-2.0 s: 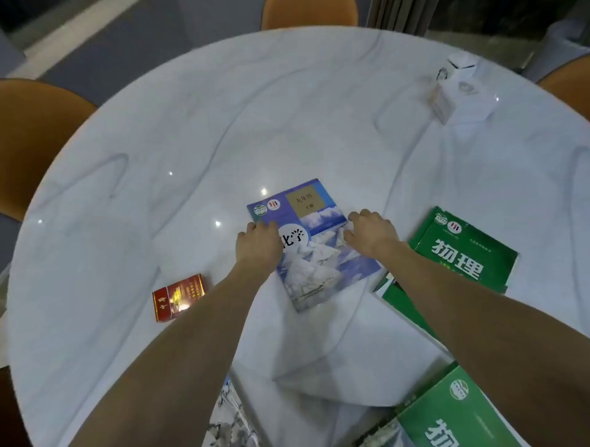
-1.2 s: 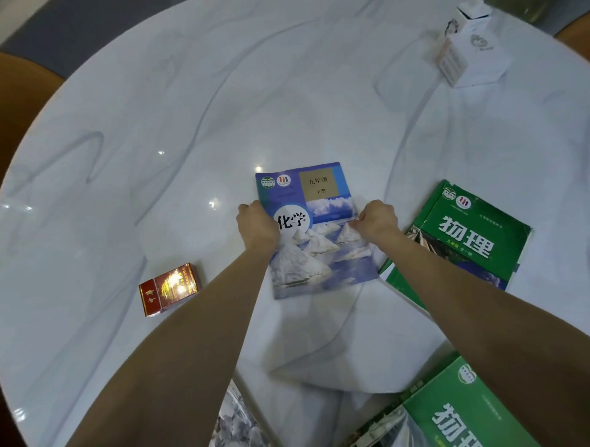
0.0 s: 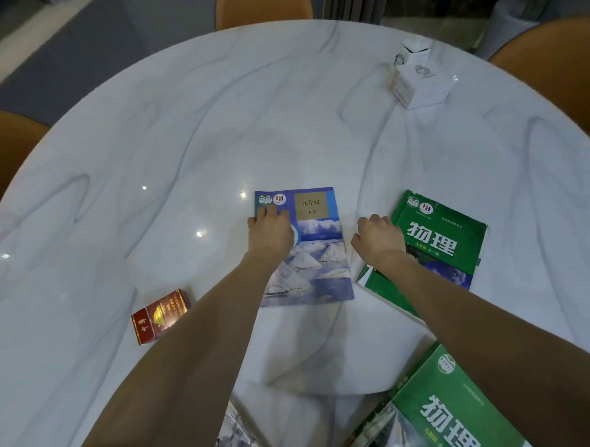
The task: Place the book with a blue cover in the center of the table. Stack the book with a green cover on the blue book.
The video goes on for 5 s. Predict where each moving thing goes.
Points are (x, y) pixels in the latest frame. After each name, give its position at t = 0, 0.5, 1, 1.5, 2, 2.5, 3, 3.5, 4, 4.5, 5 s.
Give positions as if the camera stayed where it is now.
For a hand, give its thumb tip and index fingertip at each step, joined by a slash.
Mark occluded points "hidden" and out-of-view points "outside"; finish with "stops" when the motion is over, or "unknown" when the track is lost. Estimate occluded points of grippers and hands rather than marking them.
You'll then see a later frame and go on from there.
worn dark green physics textbook: (425, 258) (425, 258) (427, 261) (431, 261) (430, 243) (362, 224) (306, 237) (302, 239) stops
left hand: (284, 225)/(280, 216) (348, 227)/(349, 216) (392, 244)/(383, 233) (397, 236)/(388, 232) (389, 225)/(390, 216) (313, 217)/(310, 210) (266, 233)/(260, 227) (261, 242)/(257, 244) (262, 246)/(256, 248) (260, 251)/(252, 246) (213, 335)/(206, 317)
right hand: (361, 231)/(366, 228) (436, 253)/(437, 242) (459, 269)/(474, 269) (455, 272)/(474, 280) (456, 260)/(464, 264) (395, 223)/(407, 218) (338, 229)/(346, 223) (339, 235)/(341, 237) (336, 237)/(340, 240) (330, 242)/(336, 239) (273, 320)/(277, 299)

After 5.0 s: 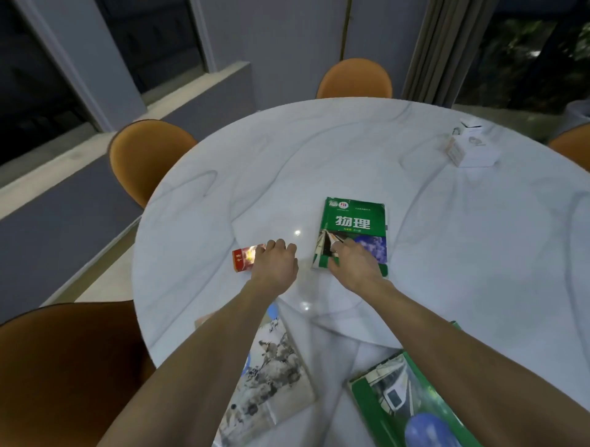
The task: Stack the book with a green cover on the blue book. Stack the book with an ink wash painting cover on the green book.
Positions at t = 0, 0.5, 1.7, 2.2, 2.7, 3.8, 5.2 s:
ink wash painting cover textbook: (255, 373) (255, 373) (255, 362) (277, 320) (332, 270) (358, 234) (355, 237)
left hand: (292, 257)/(288, 250) (233, 322)/(231, 313) (208, 368)/(206, 368) (226, 318)/(226, 318) (289, 254)/(289, 252) (329, 218)/(327, 219) (324, 229)/(320, 229)
right hand: (332, 255)/(335, 248) (293, 319)/(298, 309) (282, 356)/(291, 356) (308, 313)/(316, 307) (374, 267)/(379, 263) (390, 238)/(390, 238) (388, 241)/(389, 248)

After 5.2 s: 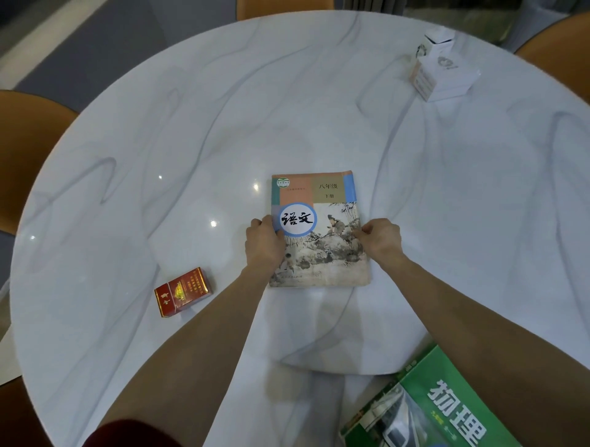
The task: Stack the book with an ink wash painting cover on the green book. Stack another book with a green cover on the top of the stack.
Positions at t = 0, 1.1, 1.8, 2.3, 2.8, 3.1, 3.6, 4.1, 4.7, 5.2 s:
lighter green physics textbook: (433, 417) (433, 417) (436, 425) (443, 436) (434, 395) (402, 332) (347, 233) (327, 221) (320, 226) (321, 227)
left hand: (276, 229)/(270, 226) (380, 348)/(377, 331) (405, 411)/(388, 386) (404, 421)/(407, 401) (377, 382)/(384, 377) (337, 329)/(343, 320) (291, 236)/(294, 233) (278, 221)/(278, 220) (275, 230)/(274, 233) (272, 234)/(274, 240)
right hand: (360, 229)/(362, 237) (471, 388)/(468, 373) outside outside (497, 445)/(501, 445) (466, 358)/(469, 353) (401, 240)/(398, 234) (368, 219)/(365, 217) (362, 225)/(360, 225) (361, 225)/(360, 227)

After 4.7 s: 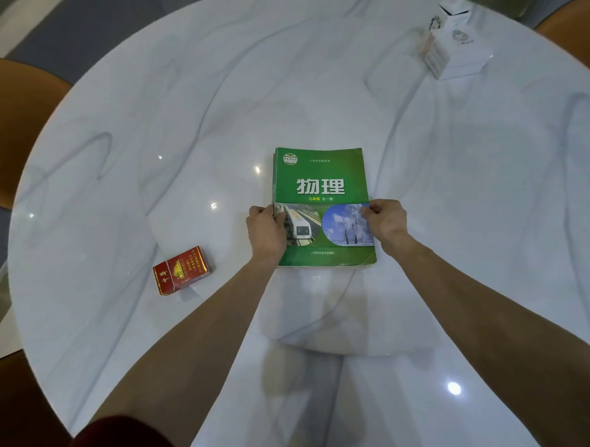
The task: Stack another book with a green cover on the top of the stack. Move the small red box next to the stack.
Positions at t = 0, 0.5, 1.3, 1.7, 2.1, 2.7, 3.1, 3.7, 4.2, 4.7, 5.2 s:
small red box: (182, 270) (182, 270) (182, 270) (182, 270) (184, 267) (199, 262) (219, 244) (361, 247) (552, 313) outside outside
left hand: (276, 210)/(275, 214) (273, 214)/(275, 220) (248, 226)/(245, 215) (196, 257)/(191, 236) (205, 264)/(163, 260) (220, 264)/(182, 248) (241, 261)/(208, 227) (383, 277)/(357, 224) (576, 359)/(555, 294) outside outside
right hand: (366, 208)/(363, 208) (365, 208)/(363, 210) (334, 210)/(338, 207) (244, 248)/(249, 236) (221, 256)/(220, 244) (213, 250)/(216, 238) (228, 237)/(229, 231) (386, 244)/(380, 236) outside/(579, 321) outside outside

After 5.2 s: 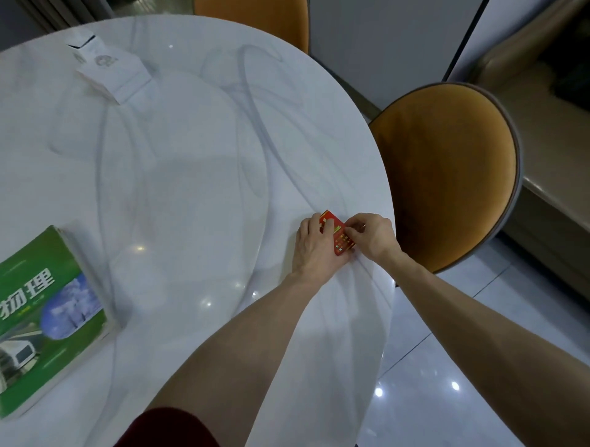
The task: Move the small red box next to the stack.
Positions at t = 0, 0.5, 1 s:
left hand: (352, 248)/(329, 222) (348, 245)/(329, 219) (337, 235)/(321, 215)

